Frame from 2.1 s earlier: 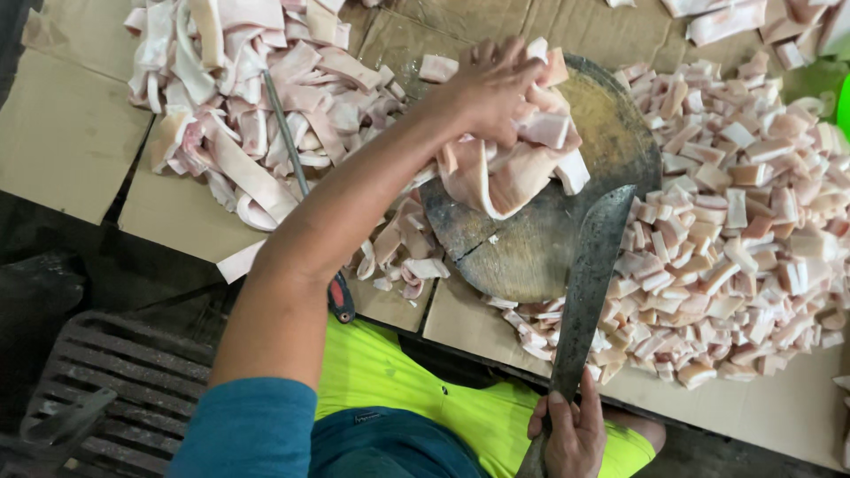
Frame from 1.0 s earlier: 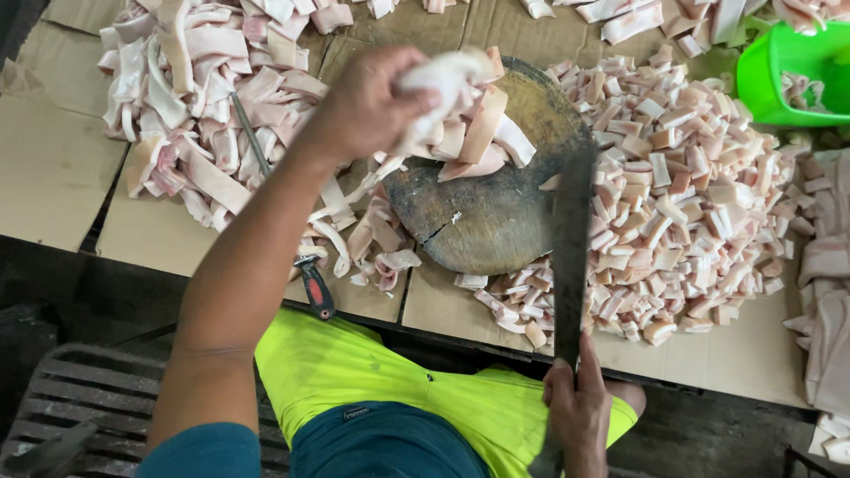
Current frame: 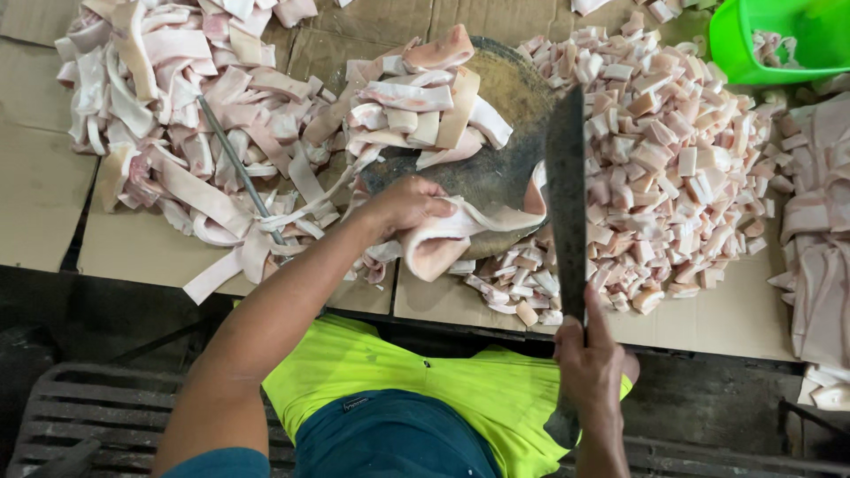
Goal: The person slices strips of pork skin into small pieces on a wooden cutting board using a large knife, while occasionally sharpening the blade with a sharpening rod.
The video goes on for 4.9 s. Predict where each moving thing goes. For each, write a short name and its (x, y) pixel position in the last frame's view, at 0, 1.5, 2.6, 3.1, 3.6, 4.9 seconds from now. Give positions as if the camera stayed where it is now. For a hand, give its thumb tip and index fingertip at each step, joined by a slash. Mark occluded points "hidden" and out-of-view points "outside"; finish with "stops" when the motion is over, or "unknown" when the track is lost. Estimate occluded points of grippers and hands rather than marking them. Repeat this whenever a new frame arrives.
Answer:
large knife: (570, 259) (450, 264) (532, 290) (582, 305) (625, 308) (667, 313)
long narrow pork skin strip: (485, 220) (494, 205) (512, 210) stops
wide pork skin strip: hidden hidden (437, 110) (411, 102) stops
left hand: (450, 212)/(446, 209) (401, 240)/(381, 224) (456, 91)/(428, 69) (484, 121)/(483, 116) (538, 156)/(573, 153) (623, 285)/(646, 224)
right hand: (574, 324)/(595, 287) (480, 338)/(488, 297) (532, 365)/(553, 328) (564, 379)/(592, 348) (597, 381)/(626, 352) (625, 374)/(659, 350)

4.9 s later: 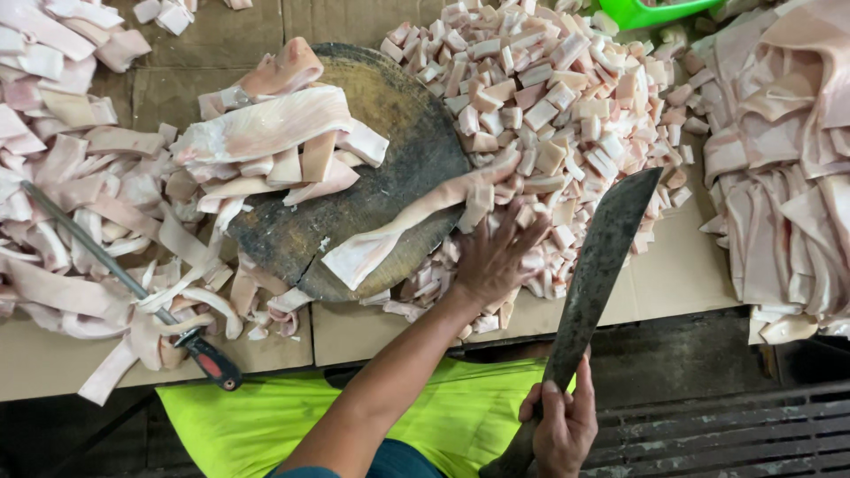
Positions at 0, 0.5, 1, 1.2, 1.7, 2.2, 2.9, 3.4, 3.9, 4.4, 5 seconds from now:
large knife: (584, 308) (586, 303) (615, 291) (612, 284) (572, 285) (606, 283) (558, 275) (466, 321) (533, 266) (568, 273) (517, 282)
sharpening rod with red and black handle: (133, 285) (133, 285) (133, 285) (133, 285) (133, 285) (133, 285) (133, 285) (130, 302) (129, 300) outside outside
pile of diced pork skin: (545, 133) (555, 131) (567, 115) (566, 129) (571, 138) (574, 127) (501, 174) stops
left hand: (544, 278)/(543, 221) (556, 168)/(608, 152) (573, 183)/(613, 127) (553, 241)/(588, 214) (488, 348)/(467, 281) (515, 219)/(550, 177) (491, 241)/(535, 224) (194, 363)/(147, 376) (177, 356)/(179, 358) outside outside
right hand: (551, 385)/(583, 349) (558, 379)/(587, 346) (576, 363)/(613, 334) (577, 357)/(607, 324) (545, 359)/(571, 325) (570, 358)/(605, 326) (537, 345)/(572, 303) (438, 407)/(440, 386) (494, 379)/(499, 378) (485, 384)/(490, 381) (443, 419)/(443, 408)

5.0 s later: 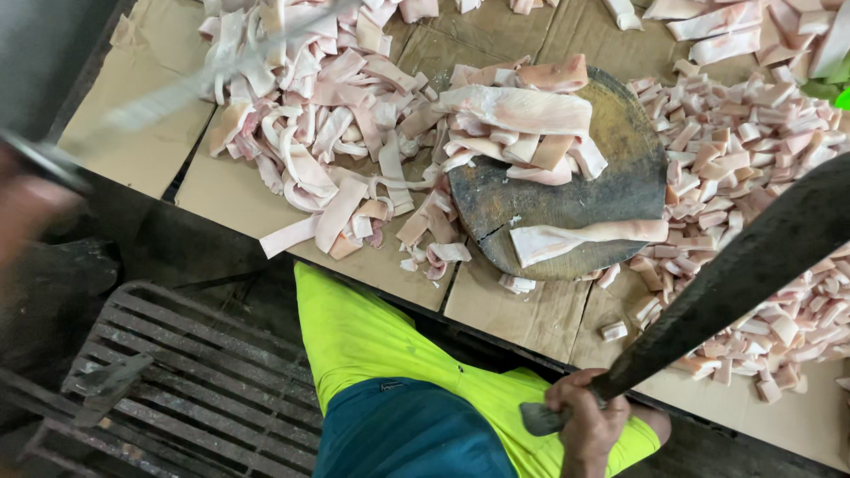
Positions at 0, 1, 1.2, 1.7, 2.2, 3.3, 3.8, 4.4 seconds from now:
large knife: (711, 303) (662, 211) (749, 267) (800, 281) (421, 233) (447, 268) (821, 360) (612, 260)
sharpening rod with red and black handle: (153, 106) (650, 209) (623, 237) (618, 271) (612, 258) (626, 278) (679, 332) (625, 235)
left hand: (117, 209)/(108, 203) (492, 274)/(486, 269) (471, 287)/(474, 275) (474, 316)/(472, 303) (487, 317)/(494, 307) (498, 335)/(502, 321) (505, 338)/(511, 327) (488, 307)/(484, 298)
right hand: (572, 389)/(578, 379) (550, 349)/(547, 347) (582, 382)/(580, 370) (632, 334)/(633, 332) (532, 324)/(542, 322) (554, 345)/(569, 338) (696, 352)/(727, 342) (564, 353)/(556, 353)

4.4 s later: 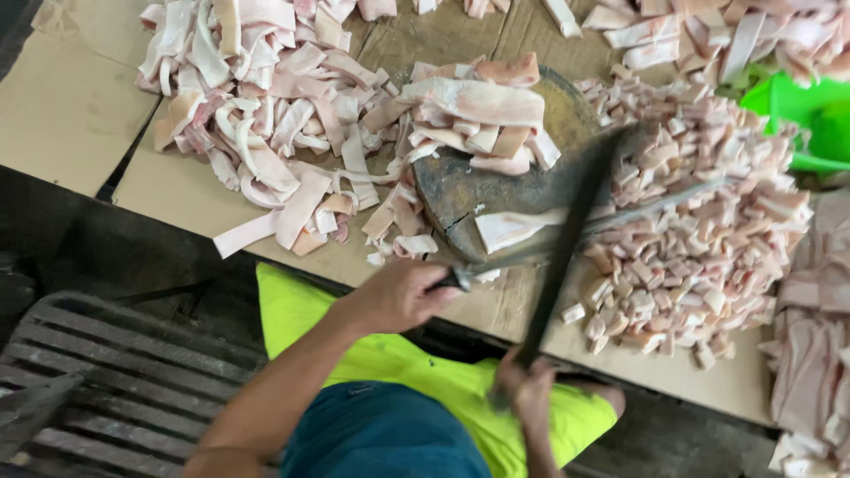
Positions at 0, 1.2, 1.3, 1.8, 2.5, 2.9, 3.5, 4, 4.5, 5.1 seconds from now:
large knife: (564, 259) (729, 276) (741, 324) (719, 293) (643, 284) (610, 292) (602, 304) (551, 280) (546, 270) (609, 249)
sharpening rod with red and black handle: (578, 232) (509, 270) (581, 287) (582, 255) (313, 144) (367, 143) stops
long narrow pork skin strip: (531, 223) (531, 223) (531, 223) (531, 223) (531, 223) (531, 223) (499, 217) (486, 230) stops
left hand: (454, 309)/(450, 301) (399, 338)/(405, 336) (443, 342)/(448, 337) (440, 319)/(433, 312) (283, 214)/(265, 212) (477, 231)/(479, 190) (495, 213)/(485, 228) (479, 226)/(471, 226) (471, 226)/(462, 227) (473, 233)/(467, 238)
right hand: (526, 350)/(519, 350) (620, 345)/(624, 343) (634, 349)/(635, 345) (594, 332)/(598, 333) (578, 360)/(566, 355) (565, 361)/(567, 347) (574, 360)/(577, 348) (549, 348)/(570, 319) (544, 352)/(560, 322) (572, 362)/(597, 340)

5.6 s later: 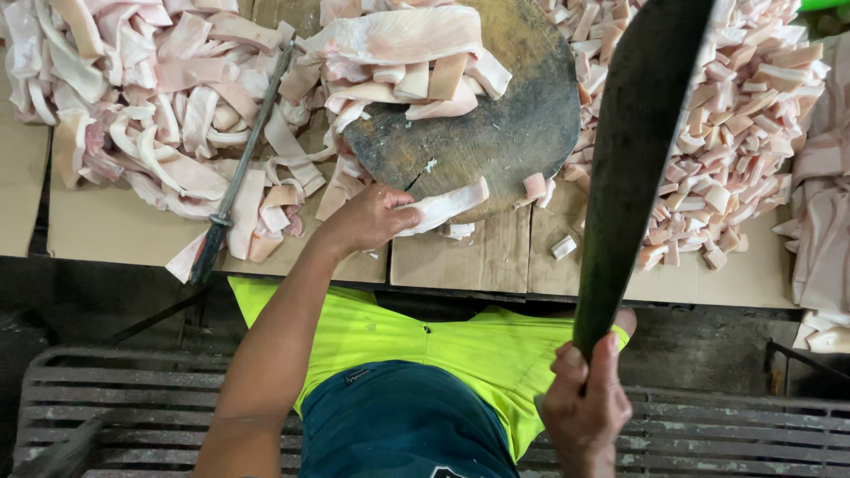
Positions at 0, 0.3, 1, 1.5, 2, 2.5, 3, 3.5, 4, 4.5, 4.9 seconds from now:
large knife: (622, 206) (516, 243) (578, 223) (522, 236) (623, 196) (571, 220) (549, 226) (530, 238) (640, 202) (662, 203) (595, 204)
long narrow pork skin strip: (436, 208) (432, 209) (438, 210) (457, 201) (504, 194) (491, 192) (468, 198) (462, 202) (473, 199) (460, 206) (455, 209)
left hand: (418, 218)/(418, 220) (419, 218)/(412, 218) (425, 218)/(410, 215) (450, 208)/(439, 205) (494, 193)/(482, 180) (488, 203)/(477, 189) (446, 230)/(451, 202) (455, 223)/(451, 196) (463, 239)/(454, 204) (440, 249)/(442, 216) (439, 243)/(441, 218)
right hand: (579, 354)/(613, 336) (533, 333)/(543, 291) (559, 353)/(583, 321) (538, 333)/(549, 292) (595, 327)/(618, 294) (572, 328)/(593, 289) (560, 331)/(575, 290) (545, 331)/(556, 292) (588, 335)/(611, 310) (590, 349)/(618, 323) (582, 340)/(602, 306)

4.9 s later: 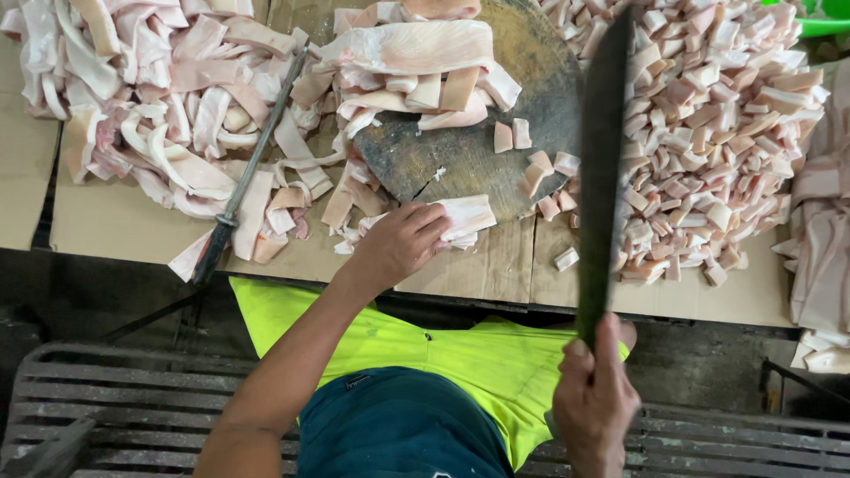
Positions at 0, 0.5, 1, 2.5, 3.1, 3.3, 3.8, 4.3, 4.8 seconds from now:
large knife: (599, 212) (573, 222) (527, 235) (585, 242) (517, 237) (560, 216) (532, 228) (509, 243) (544, 238)
long narrow pork skin strip: (461, 215) (464, 206) (456, 210) (492, 194) (478, 199) (475, 202) (465, 202) (466, 209) hidden
left hand: (445, 248)/(447, 223) (452, 240)/(452, 218) (452, 238)/(448, 221) (481, 208)/(483, 192) (467, 224)/(469, 204) (466, 230)/(465, 202) (462, 229)/(452, 199) (453, 240)/(452, 205) (397, 104)/(386, 33)
right hand: (585, 346)/(606, 312) (567, 336)/(586, 305) (542, 334)/(555, 296) (576, 329)/(599, 295) (535, 320)/(546, 283) (569, 330)/(586, 294) (547, 330)/(556, 287) (532, 330)/(539, 294) (555, 316)/(560, 283)

